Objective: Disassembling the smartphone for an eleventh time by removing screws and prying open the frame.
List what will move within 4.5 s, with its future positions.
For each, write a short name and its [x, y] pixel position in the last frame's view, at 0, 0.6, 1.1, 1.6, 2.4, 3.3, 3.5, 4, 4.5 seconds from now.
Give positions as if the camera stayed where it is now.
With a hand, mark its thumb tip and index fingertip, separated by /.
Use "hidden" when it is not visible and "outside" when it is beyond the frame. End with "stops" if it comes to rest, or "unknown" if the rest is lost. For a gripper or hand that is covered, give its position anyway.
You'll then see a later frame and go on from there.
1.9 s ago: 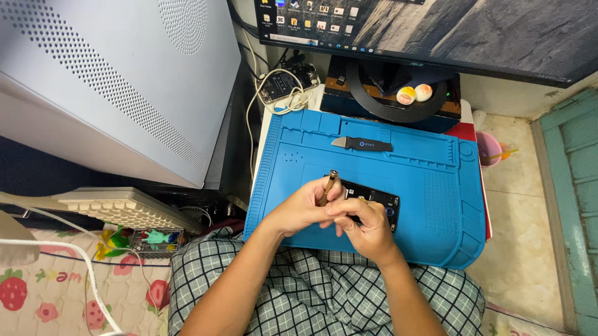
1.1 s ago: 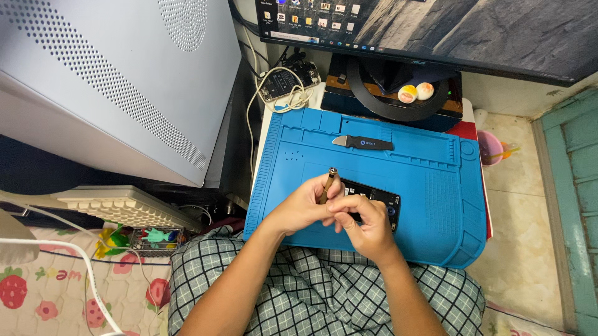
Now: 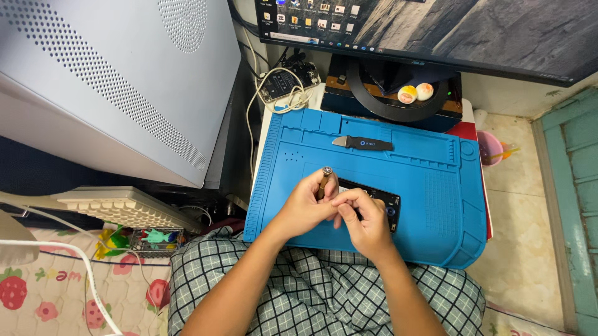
bronze precision screwdriver: [323, 184] [322, 184] [324, 184] [325, 184] [325, 185] [308, 178] stops
left hand: [354, 207]/[334, 195] [352, 206]/[335, 197] [352, 209]/[333, 196] [349, 209]/[331, 195] [349, 210]/[331, 195] [335, 183]/[316, 188] [333, 181]/[315, 187] [332, 179]/[314, 185] [330, 176]/[313, 183]
right hand: [339, 202]/[332, 205] [339, 205]/[333, 203] [341, 208]/[334, 202] [338, 211]/[329, 205] [333, 214]/[328, 207] [343, 203]/[341, 183] [336, 205]/[334, 192] [334, 207]/[328, 192] [333, 203]/[324, 188]

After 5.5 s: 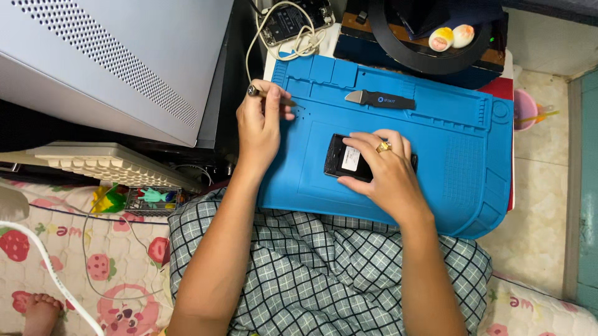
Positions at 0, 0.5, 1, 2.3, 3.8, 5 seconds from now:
bronze precision screwdriver: [273, 98] [264, 94] [275, 99] [331, 134] [331, 134] [318, 110]
left hand: [271, 87]/[282, 98] [264, 85]/[268, 94] [272, 87]/[283, 100] [333, 123]/[337, 130] [338, 127]/[336, 130] [328, 114]/[319, 83]
right hand: [343, 182]/[344, 144] [341, 154]/[343, 133] [349, 149]/[350, 130] [348, 146]/[353, 147] [350, 146]/[357, 152] [329, 169]/[343, 140]

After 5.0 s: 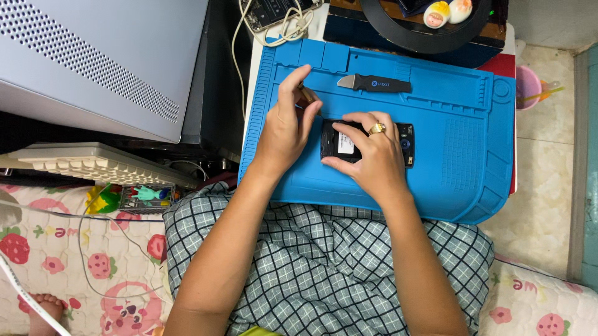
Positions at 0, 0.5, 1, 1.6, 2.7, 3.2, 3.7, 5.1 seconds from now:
bronze precision screwdriver: [307, 97] [322, 99] [324, 98] [324, 99] [325, 101] [327, 99] [324, 100] [339, 124]
left hand: [318, 101]/[306, 67] [336, 107]/[354, 81] [331, 102]/[349, 79] [330, 103]/[347, 84] [333, 106]/[345, 77] [328, 105]/[345, 78] [327, 108]/[338, 78] [363, 151]/[356, 105]
right hand: [323, 158]/[336, 128] [323, 158]/[338, 127] [322, 157]/[336, 126] [324, 157]/[336, 125] [322, 156]/[336, 127] [322, 157]/[337, 126] [322, 154]/[337, 124] [347, 158]/[362, 162]

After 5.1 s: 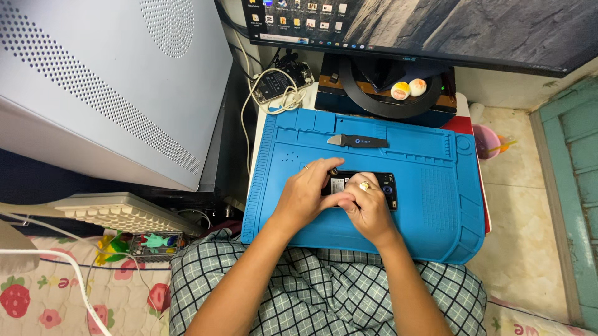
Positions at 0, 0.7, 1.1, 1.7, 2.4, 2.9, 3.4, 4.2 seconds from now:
bronze precision screwdriver: [330, 175] [329, 177] [330, 177] [327, 176] [323, 173] [318, 172] [315, 170] [313, 169]
left hand: [351, 197]/[343, 160] [352, 196]/[344, 164] [352, 196]/[344, 163] [347, 195]/[340, 161] [346, 207]/[337, 162] [335, 208]/[332, 161] [335, 205]/[329, 158] [333, 199]/[327, 158]
right hand: [338, 203]/[351, 207] [338, 202]/[351, 209] [338, 202]/[352, 208] [334, 201]/[342, 202] [324, 205]/[329, 193] [323, 212]/[322, 195] [324, 210]/[322, 196] [332, 204]/[325, 195]

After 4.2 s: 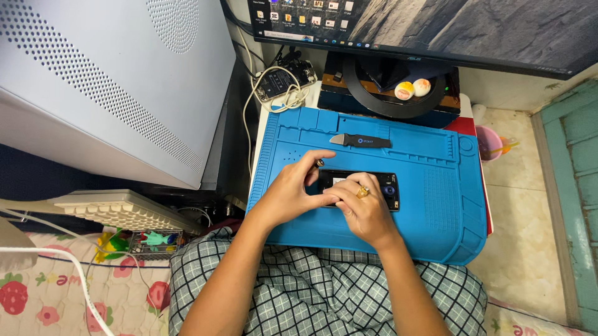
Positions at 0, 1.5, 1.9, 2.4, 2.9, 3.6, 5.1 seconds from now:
bronze precision screwdriver: [316, 168] [319, 170] [319, 170] [319, 171] [320, 171] [319, 181] [313, 183]
left hand: [335, 199]/[330, 158] [331, 195]/[335, 158] [332, 193]/[334, 158] [332, 194]/[334, 158] [333, 193]/[335, 159] [335, 183]/[331, 153] [335, 187]/[325, 161]
right hand: [334, 204]/[327, 195] [333, 199]/[328, 187] [334, 198]/[328, 187] [335, 198]/[328, 186] [336, 195]/[330, 186] [359, 211]/[361, 209] [366, 241]/[365, 233]

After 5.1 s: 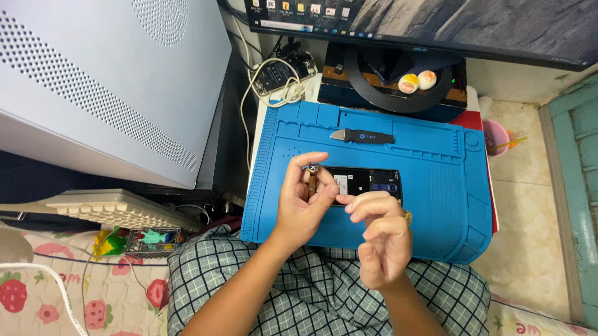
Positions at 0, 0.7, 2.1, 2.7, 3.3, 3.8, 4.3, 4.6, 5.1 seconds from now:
bronze precision screwdriver: [312, 182] [315, 185] [324, 183] [324, 183] [315, 173] [316, 172] [316, 172] [318, 169] [312, 168]
left hand: [335, 186]/[325, 159] [339, 190]/[329, 162] [346, 191]/[344, 154] [346, 191]/[343, 155] [331, 174]/[332, 148] [331, 176]/[333, 148] [329, 172]/[332, 148] [325, 171]/[333, 151] [323, 169]/[327, 146]
right hand: [368, 245]/[367, 236] [377, 234]/[374, 234] [342, 195]/[339, 192] [342, 193]/[340, 193] [331, 190]/[329, 179] [337, 187]/[329, 183] [336, 189]/[329, 185] [330, 193]/[323, 178] [326, 197]/[322, 176]

